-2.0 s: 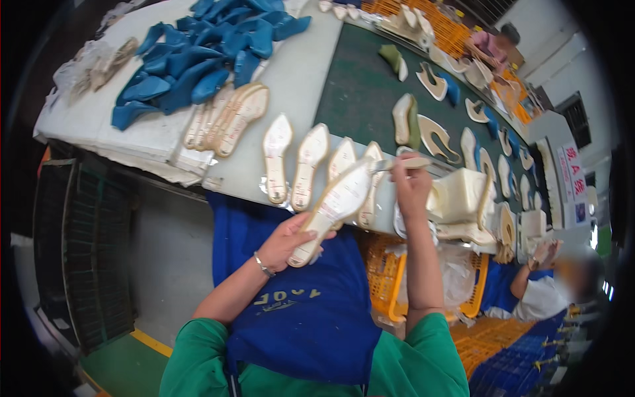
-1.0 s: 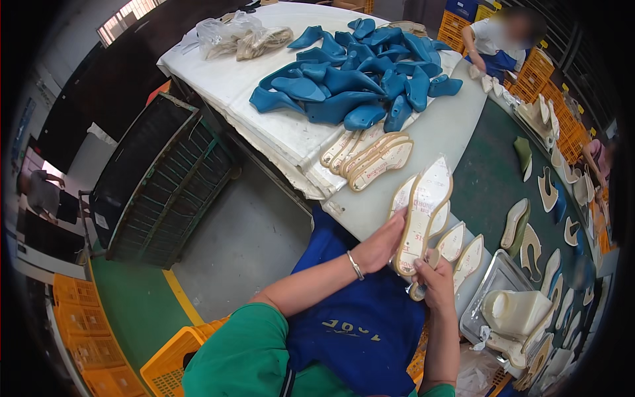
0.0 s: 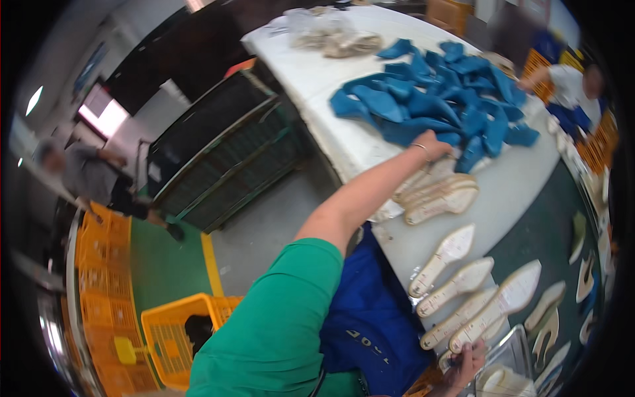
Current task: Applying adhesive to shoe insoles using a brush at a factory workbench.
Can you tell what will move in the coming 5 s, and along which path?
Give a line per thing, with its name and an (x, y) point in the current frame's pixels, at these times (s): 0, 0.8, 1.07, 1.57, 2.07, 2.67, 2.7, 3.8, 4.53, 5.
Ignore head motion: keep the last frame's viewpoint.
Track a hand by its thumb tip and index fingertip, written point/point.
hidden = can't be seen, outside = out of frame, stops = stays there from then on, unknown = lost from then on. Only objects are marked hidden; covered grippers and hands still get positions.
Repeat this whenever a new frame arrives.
wooden-handled glue brush: (460, 357) (452, 376) (453, 385) (452, 393) (452, 389) (461, 388) (460, 389) hidden (514, 237) (510, 241)
white pointed insole with tan rim: (499, 305) (487, 334) (491, 347) (488, 360) (488, 356) (495, 362) (495, 363) (506, 341) (522, 225) (518, 231)
blue plastic shoe last: (444, 141) (512, 224) (529, 234) (524, 236) (518, 235) (515, 233) (515, 234) (520, 245) stops
left hand: (447, 151)/(430, 137) (496, 226)/(496, 204) (511, 247)/(521, 227) (497, 257)/(514, 235) (484, 248)/(508, 231) (482, 238)/(508, 224) (481, 237)/(507, 223) (480, 237)/(494, 225) (403, 290)/(416, 284) (399, 274)/(412, 267)
right hand: (465, 345)/(474, 334) (450, 367)/(453, 358) (450, 376)/(454, 368) (450, 383)/(454, 376) (450, 381)/(454, 373) (460, 383)/(461, 375) (460, 383)/(461, 375) (469, 371)/(471, 363) (507, 244)/(511, 246) (509, 250)/(515, 248)

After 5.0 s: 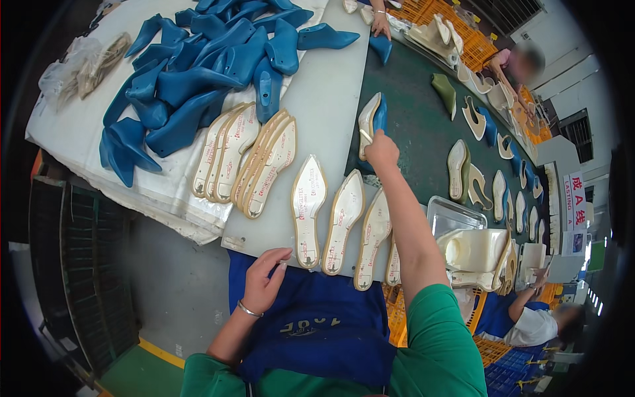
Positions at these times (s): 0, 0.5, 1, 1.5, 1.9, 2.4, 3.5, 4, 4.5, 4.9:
wooden-handled glue brush: (367, 138) (368, 143) (425, 205) (447, 253) (469, 284) (468, 293) (462, 307) (452, 302) (441, 283) (467, 287)
white pointed insole with tan rim: (368, 123) (369, 124) (388, 140) stops
left hand: (283, 266)/(288, 250) (291, 279)/(296, 264) (308, 304)/(314, 289) (333, 311)/(342, 301) (350, 321)/(362, 312) (342, 328)/(353, 318) (332, 304)/(337, 289) (305, 222)/(280, 198) (303, 211)/(277, 185) (263, 180)/(254, 170)
right hand: (371, 147)/(377, 141) (370, 150)/(377, 149) (436, 193)/(425, 197) (453, 252)/(446, 250) (473, 282)/(467, 278) (473, 292)/(466, 288) (469, 305)/(466, 302) (456, 299)/(453, 297) (446, 282)/(443, 280) (465, 280)/(463, 276)

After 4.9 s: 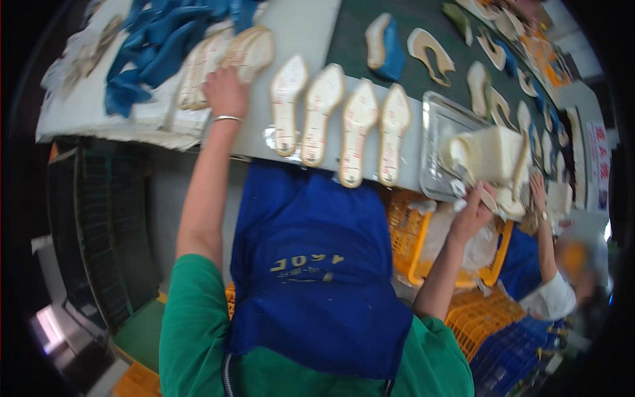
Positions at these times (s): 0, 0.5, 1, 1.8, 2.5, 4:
wooden-handled glue brush: (481, 196) (473, 162) (476, 187) (439, 144) (434, 144) (403, 178)
white insole with tan rim and red print: (250, 60) (251, 62) (365, 146) (362, 171) (363, 175) (349, 164)
left hand: (243, 84)/(233, 76) (252, 81)/(254, 65) (353, 160)/(361, 143) (346, 192)/(357, 176) (341, 194)/(354, 180) (336, 184)/(346, 168)
right hand: (478, 185)/(476, 181) (477, 158)/(472, 161) (483, 183)/(476, 182) (434, 143)/(434, 143) (428, 136)/(429, 135) (410, 168)/(405, 168)

